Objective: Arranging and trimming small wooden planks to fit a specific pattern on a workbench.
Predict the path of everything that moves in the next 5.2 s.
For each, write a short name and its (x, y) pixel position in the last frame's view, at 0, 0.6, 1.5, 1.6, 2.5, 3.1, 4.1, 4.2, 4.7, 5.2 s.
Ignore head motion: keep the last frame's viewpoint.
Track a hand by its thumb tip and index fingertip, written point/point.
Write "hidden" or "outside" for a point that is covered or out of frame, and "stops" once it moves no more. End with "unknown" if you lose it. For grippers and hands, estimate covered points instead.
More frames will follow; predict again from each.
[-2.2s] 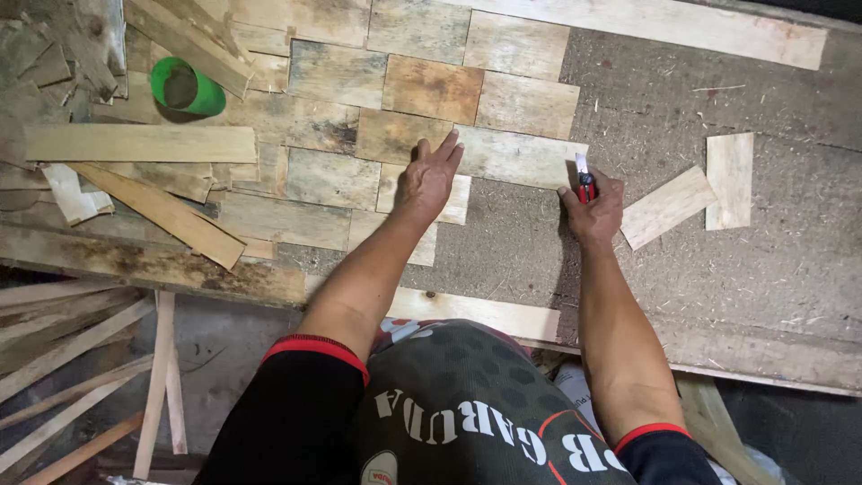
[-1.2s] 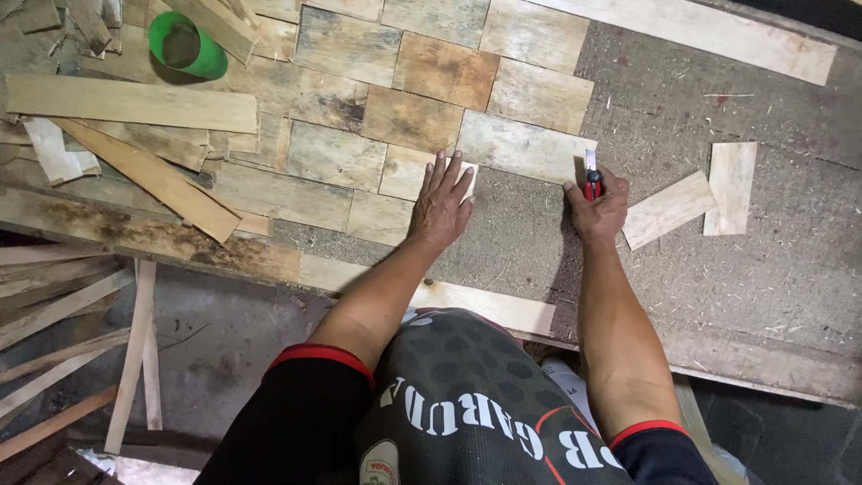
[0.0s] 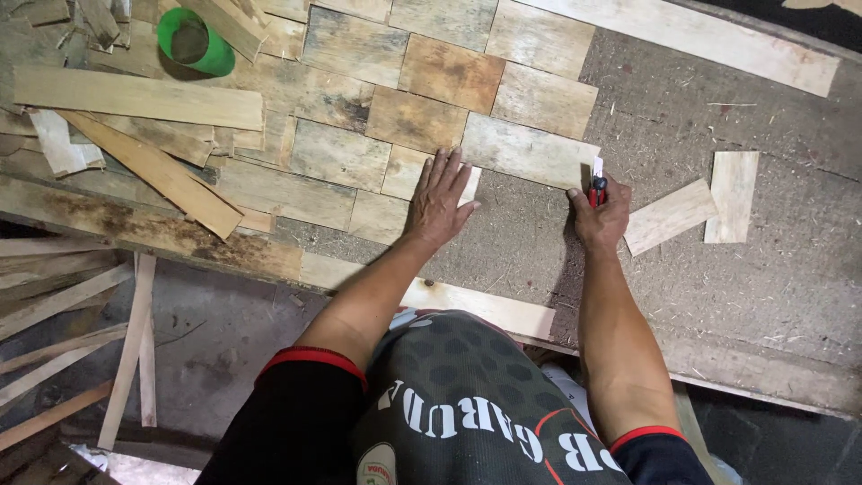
red and black utility knife: (598, 189) (596, 189) (604, 193) (610, 199) (557, 250) (558, 254) (558, 268) (561, 269) (566, 264) (563, 260)
left hand: (478, 203)/(467, 163) (450, 175)/(424, 130) (413, 141)/(363, 111) (404, 154)/(364, 124) (169, 226)/(167, 223) (123, 115)/(87, 80) (101, 16)/(85, 5) (110, 20)/(90, 8) outside/(75, 2) outside
right hand: (570, 194)/(596, 175) (571, 191)/(595, 173) (584, 190)/(598, 188) (595, 190)/(604, 179) (543, 254)/(558, 245) (543, 257)/(564, 243) (547, 275)/(562, 258) (551, 277)/(566, 261) (554, 273)/(570, 261) (558, 267)/(569, 252)

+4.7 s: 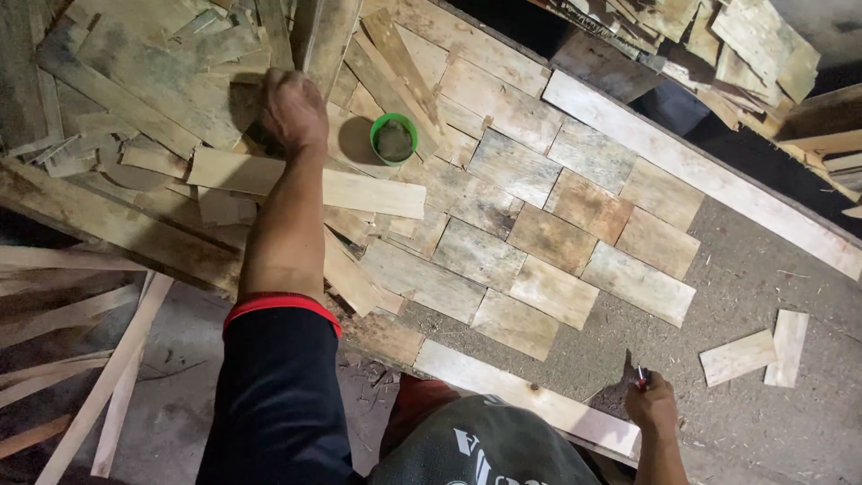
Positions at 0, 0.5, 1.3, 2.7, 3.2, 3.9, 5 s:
red and black utility knife: (642, 377) (640, 374) (658, 394) (676, 402) (680, 380) (676, 375) (660, 366)
whitish plank with dark knot: (325, 40) (278, 56) (550, 364) (624, 353) (632, 342) (626, 340) (618, 336)
left hand: (306, 81)/(310, 86) (220, 105)/(224, 98) (490, 332)/(493, 327) (576, 345)/(574, 325) (573, 346)/(586, 331) (572, 350)/(585, 333) (580, 348)/(582, 336)
right hand: (633, 384)/(644, 375) (636, 380)/(643, 367) (641, 381)/(646, 359) (663, 390)/(679, 376) (663, 372)/(683, 358) (661, 367)/(679, 363) (647, 361)/(669, 352)

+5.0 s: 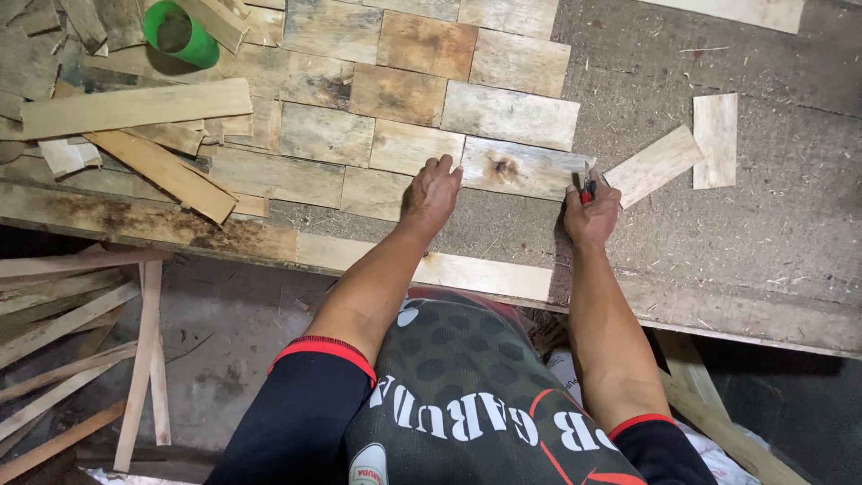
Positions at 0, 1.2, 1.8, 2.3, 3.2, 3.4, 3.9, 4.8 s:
red and black utility knife: (587, 191) (583, 191) (585, 193) (643, 227) (654, 202) (662, 212) (626, 242) (592, 253)
whitish plank with dark knot: (527, 170) (523, 168) (523, 169) (532, 187) stops
short pale wooden plank: (653, 166) (653, 166) (653, 166) (653, 166) (667, 174) (674, 180) (618, 206) (582, 220)
left hand: (453, 186)/(458, 173) (452, 188)/(453, 177) (454, 193)/(453, 173) (465, 197)/(464, 158) (531, 216)/(555, 195) (528, 215)/(553, 195) (526, 212)/(551, 196) (552, 252)/(563, 201)
right hand: (568, 189)/(597, 173) (564, 191)/(594, 171) (567, 191)/(600, 170) (626, 221)/(638, 222) (625, 205)/(672, 204) (635, 210)/(654, 214) (607, 240)/(618, 234) (574, 250)/(586, 246)

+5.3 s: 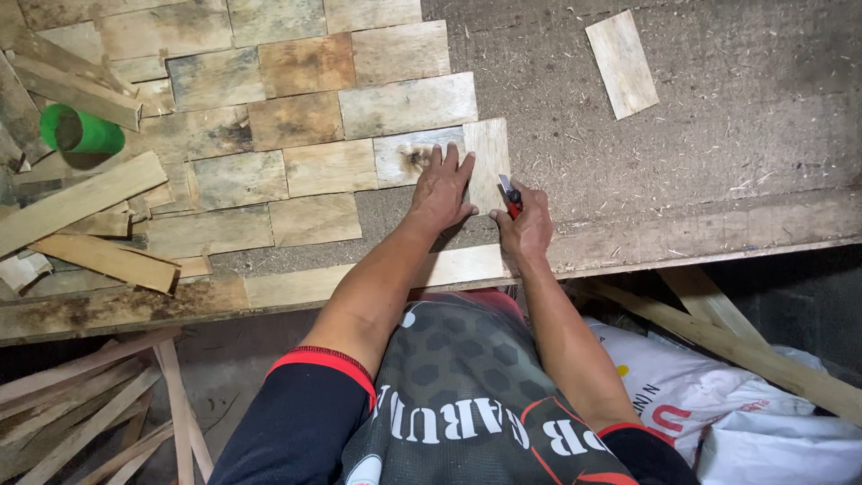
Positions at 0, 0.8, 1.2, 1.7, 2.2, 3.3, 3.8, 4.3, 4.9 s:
red and black utility knife: (512, 199) (505, 201) (505, 201) (504, 200) (504, 200) (518, 166) (499, 143) (496, 145) (497, 169)
left hand: (474, 214)/(472, 151) (470, 218)/(469, 151) (473, 220)/(469, 149) (473, 218)/(468, 149) (472, 216)/(468, 149) (469, 162)/(476, 144) (482, 164)/(483, 154) (469, 165)/(489, 138) (472, 164)/(486, 139)
right hand: (490, 215)/(514, 182) (490, 214)/(512, 182) (491, 213)/(511, 181) (492, 212)/(511, 180) (492, 212)/(511, 181) (511, 179)/(518, 164) (504, 159)/(505, 132) (509, 152)/(500, 139) (512, 192)/(500, 170)

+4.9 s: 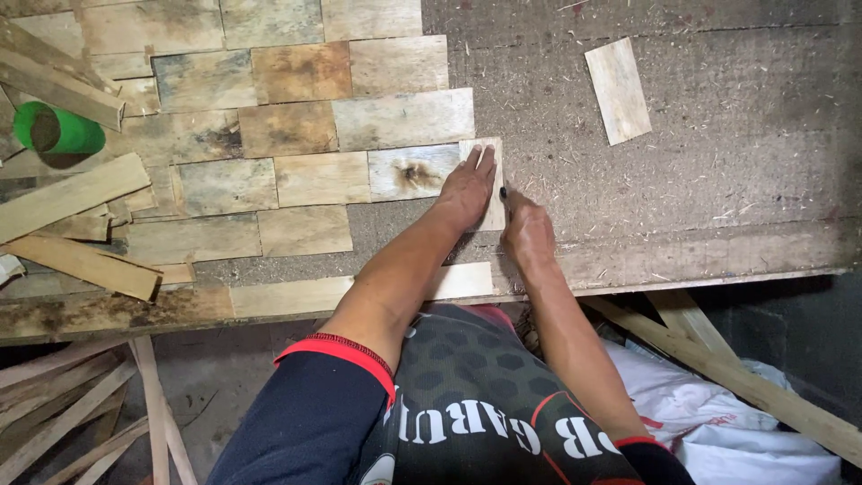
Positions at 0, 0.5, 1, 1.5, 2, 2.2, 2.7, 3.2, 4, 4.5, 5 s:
red and black utility knife: (505, 195) (508, 171) (502, 162) (504, 181) (513, 183) (506, 164) (501, 163) (502, 166) (503, 161) (499, 162) (510, 207)
right hand: (519, 219)/(507, 196) (517, 187)/(510, 161) (510, 172)/(505, 153) (510, 192)/(504, 177) (522, 201)/(513, 182) (517, 179)/(508, 157) (510, 177)/(505, 154) (517, 181)/(504, 162) (514, 177)/(509, 151) (508, 169)/(502, 157) (518, 224)/(515, 205)

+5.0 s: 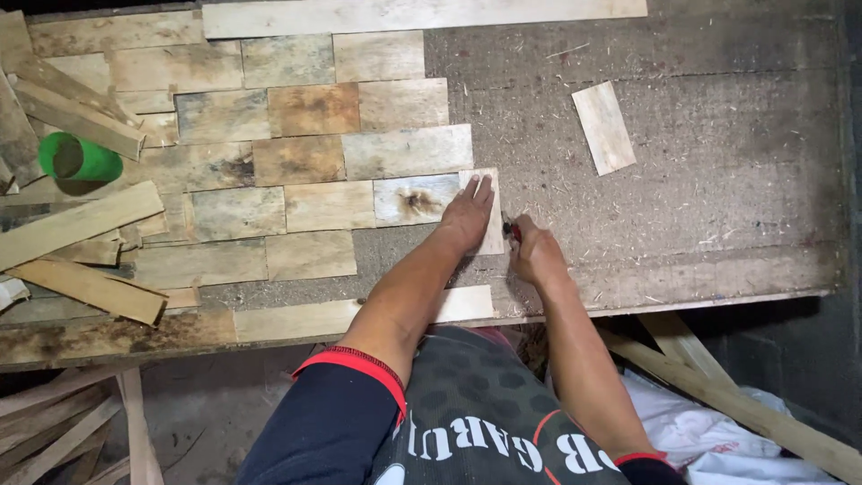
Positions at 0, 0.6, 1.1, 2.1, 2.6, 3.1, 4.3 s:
red and black utility knife: (512, 230) (506, 230) (510, 223) (514, 192) (510, 189) (537, 203) (548, 170)
short pale wooden plank: (481, 212) (484, 221) (482, 223) (591, 199) stops
left hand: (476, 219)/(489, 192) (470, 244)/(456, 211) (448, 244)/(449, 211) (454, 234)/(459, 206) (460, 236)/(464, 206) (462, 235)/(465, 207) (467, 241)/(461, 196)
right hand: (520, 246)/(516, 229) (483, 250)/(514, 233) (491, 244)/(512, 234) (521, 205)/(516, 186) (526, 210)/(514, 197) (543, 212)/(532, 191) (535, 202)/(537, 193)

